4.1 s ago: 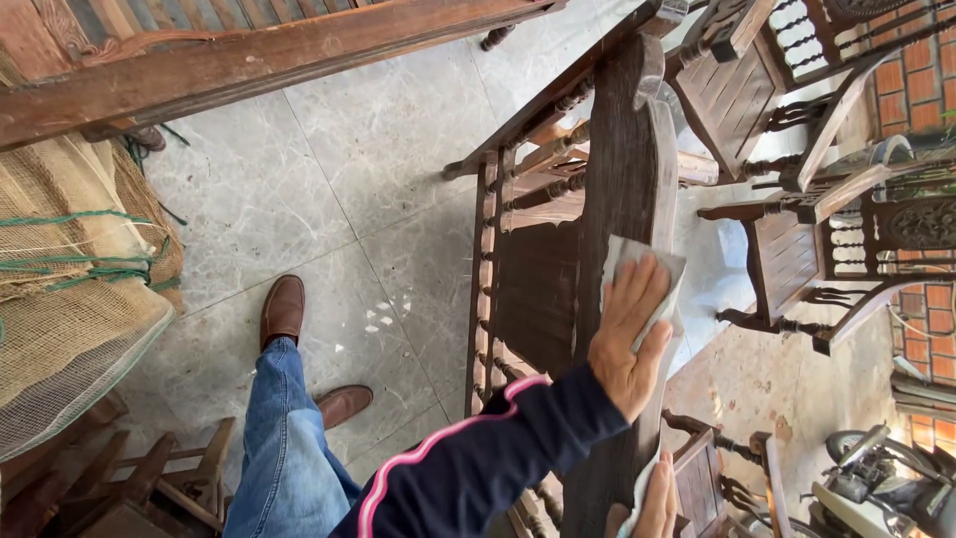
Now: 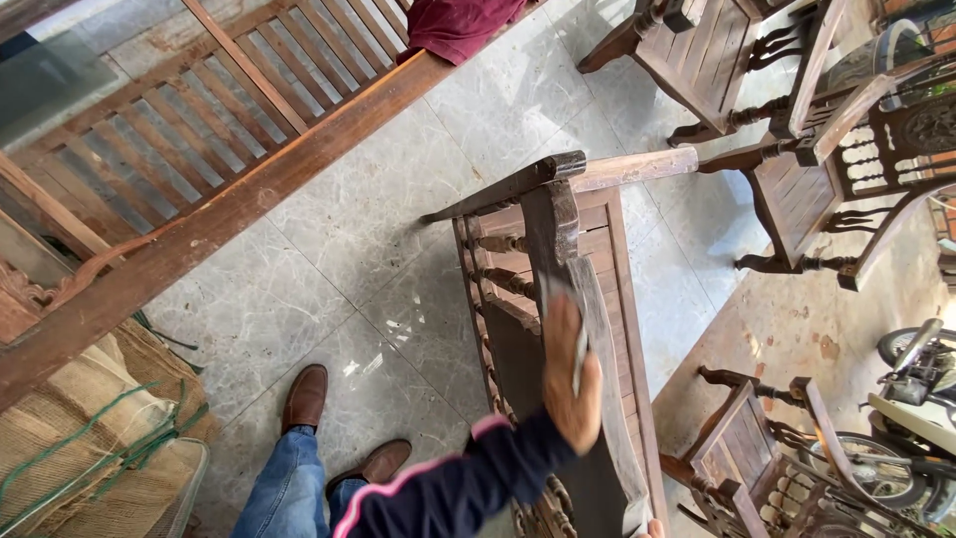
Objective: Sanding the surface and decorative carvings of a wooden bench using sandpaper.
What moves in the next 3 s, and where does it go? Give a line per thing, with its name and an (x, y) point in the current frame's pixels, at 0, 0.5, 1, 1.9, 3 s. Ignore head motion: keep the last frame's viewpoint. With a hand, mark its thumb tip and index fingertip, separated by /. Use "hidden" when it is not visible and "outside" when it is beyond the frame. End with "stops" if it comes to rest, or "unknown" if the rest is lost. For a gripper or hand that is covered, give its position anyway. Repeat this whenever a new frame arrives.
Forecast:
folded whitish sandpaper: (568, 317) (588, 366) (591, 419) outside (584, 436)
left hand: (586, 361)/(569, 301) (606, 416)/(593, 350) (613, 474)/(599, 410) outside (613, 491)/(597, 419)

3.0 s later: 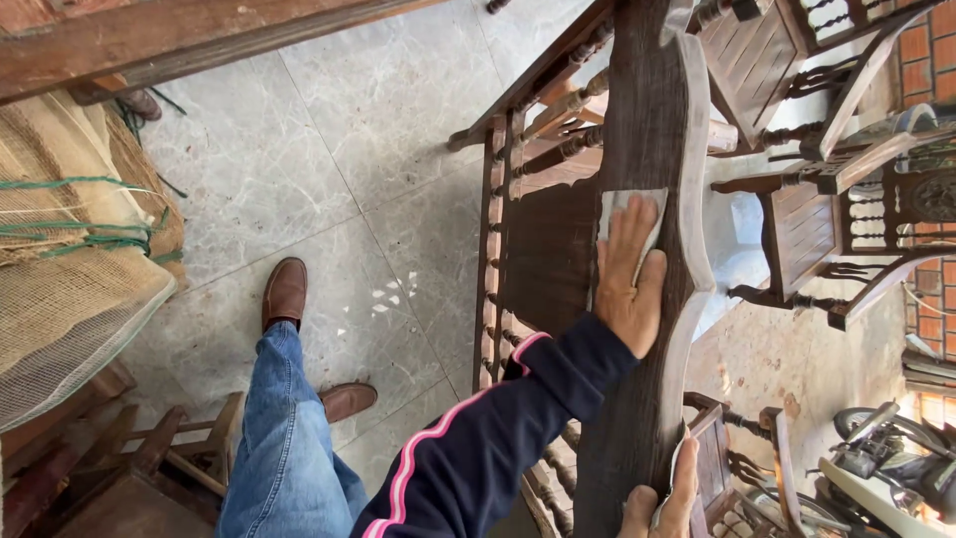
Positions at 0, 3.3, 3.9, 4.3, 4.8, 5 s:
folded whitish sandpaper: (633, 221) outside outside outside outside (704, 6)
folded gray sandpaper with blue backing: (675, 463) (667, 254) (736, 208) (694, 222) (711, 219) (673, 51)
left hand: (658, 268)/(647, 216) outside outside outside outside outside/(704, 50)
right hand: (650, 480)/(702, 449) (618, 278)/(681, 228) (658, 197)/(737, 162) (624, 192)/(709, 164) (677, 151)/(732, 188) outside/(709, 38)

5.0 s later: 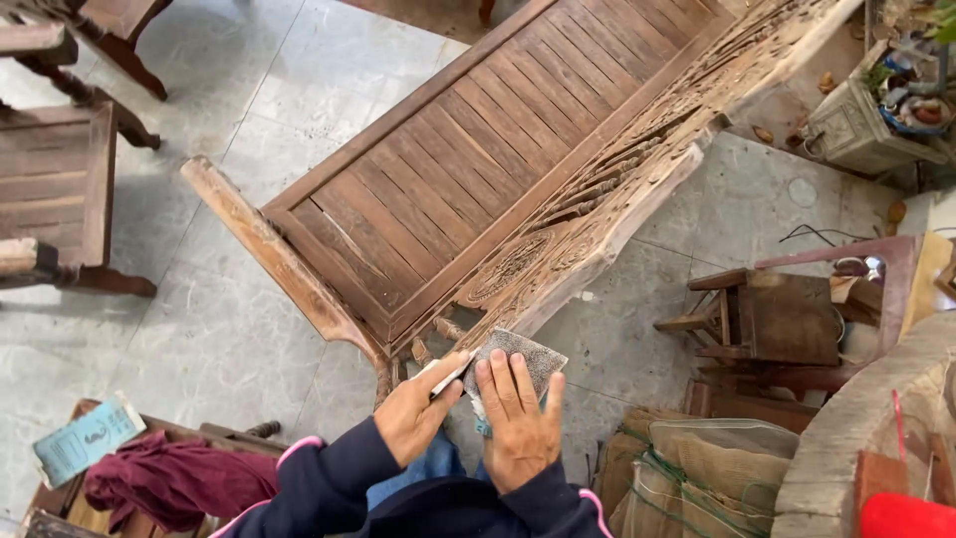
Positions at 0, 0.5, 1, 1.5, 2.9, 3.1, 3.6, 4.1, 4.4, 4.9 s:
folded whitish sandpaper: (451, 375) (469, 337) (500, 333) (480, 318) (389, 333) (392, 367) (383, 371) (384, 374) (390, 372) (373, 368)
folded gray sandpaper with blue backing: (515, 372) (519, 354) (555, 332) (556, 331) (497, 353) (463, 366) (418, 421) (420, 408) (433, 418) (408, 393)
left hand: (456, 384)/(462, 347) (477, 340)/(486, 309) (503, 359)/(528, 301) (496, 354)/(524, 302) (399, 348)/(401, 311) (394, 377)/(402, 347) (385, 383)/(391, 351) (386, 381)/(392, 350) (390, 381)/(397, 353) (377, 377)/(388, 350)
right hand: (503, 413)/(491, 362) (491, 393)/(491, 341) (511, 354)/(535, 312) (513, 359)/(530, 320) (465, 373)/(466, 339) (456, 389)/(448, 350) (398, 470)/(389, 420) (409, 456)/(400, 406) (419, 452)/(410, 400) (406, 435)/(396, 388)

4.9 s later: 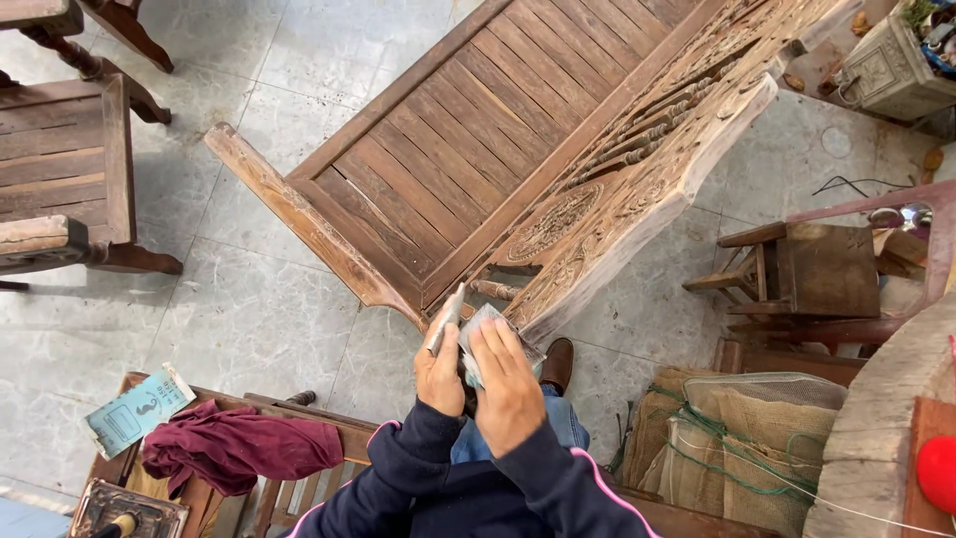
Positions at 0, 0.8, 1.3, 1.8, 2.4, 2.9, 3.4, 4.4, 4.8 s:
folded whitish sandpaper: (447, 318) (455, 315) (459, 318) (464, 319) (533, 296) (606, 216) (614, 225) (622, 219) (622, 213)
folded gray sandpaper with blue backing: (490, 339) (512, 375) (587, 396) (551, 384) (689, 187) (719, 126) (726, 132) (716, 123) (699, 147)
left hand: (453, 326)/(458, 300) (457, 324)/(461, 297) (463, 327)/(466, 301) (469, 326)/(472, 297) (535, 315)/(538, 273) (602, 254)/(616, 193) (596, 255)/(616, 196) (607, 259)/(619, 191) (604, 259)/(623, 185)
right hand: (490, 382)/(480, 334) (508, 410)/(488, 364) (581, 420)/(579, 388) (573, 401)/(567, 369) (653, 228)/(653, 183) (704, 163)/(707, 123) (739, 156)/(718, 127) (722, 152)/(706, 128) (721, 164)/(699, 137)

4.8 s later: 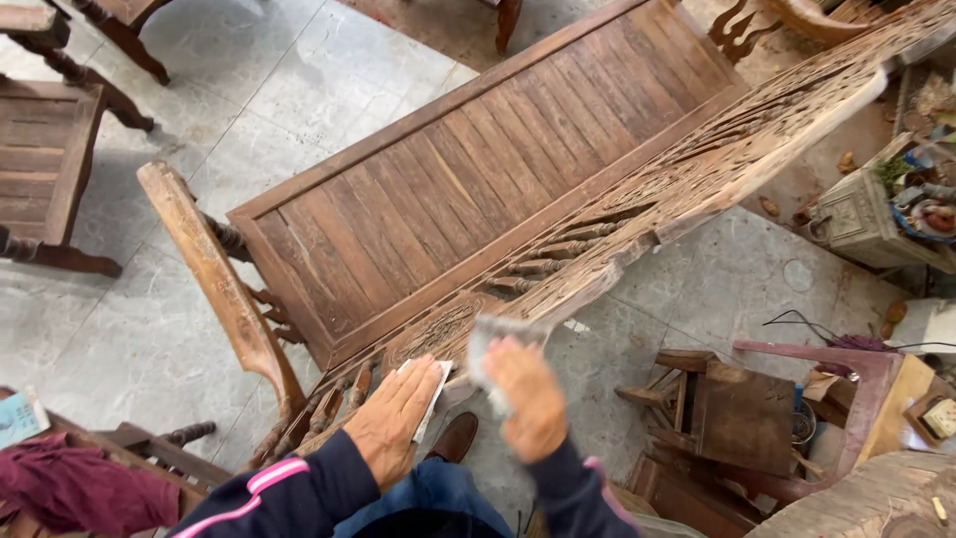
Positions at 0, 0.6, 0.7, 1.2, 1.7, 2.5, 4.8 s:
folded whitish sandpaper: (432, 392) (423, 400) (423, 398) (419, 395) (346, 431) (418, 394) (548, 294)
folded gray sandpaper with blue backing: (503, 351) (538, 301) (523, 320) (472, 392) (450, 389) (394, 491) hidden
left hand: (404, 434)/(434, 366) (424, 422)/(439, 373) (424, 419)/(438, 374) (419, 428)/(434, 381) (339, 454)/(369, 417) (409, 432)/(448, 390) (542, 353)/(562, 332)
right hand: (521, 373)/(504, 342) (521, 344)/(515, 308) (500, 367)/(492, 330) (449, 413)/(452, 383) (428, 422)/(428, 380) (382, 481)/(411, 467) unknown

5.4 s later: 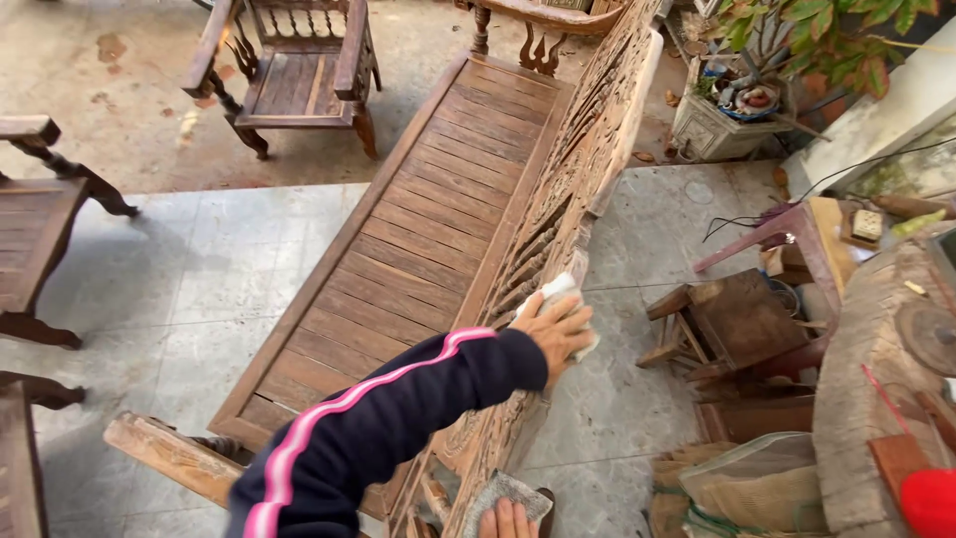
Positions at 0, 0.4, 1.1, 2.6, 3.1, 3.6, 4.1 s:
folded whitish sandpaper: (560, 306) (559, 310) (483, 421) outside outside outside outside
folded gray sandpaper with blue backing: hidden (508, 499) (634, 494) (510, 455) (505, 485) outside outside
left hand: (572, 364)/(591, 338) (576, 363)/(589, 334) (493, 476)/(521, 426) outside/(420, 536) outside outside/(383, 537) outside

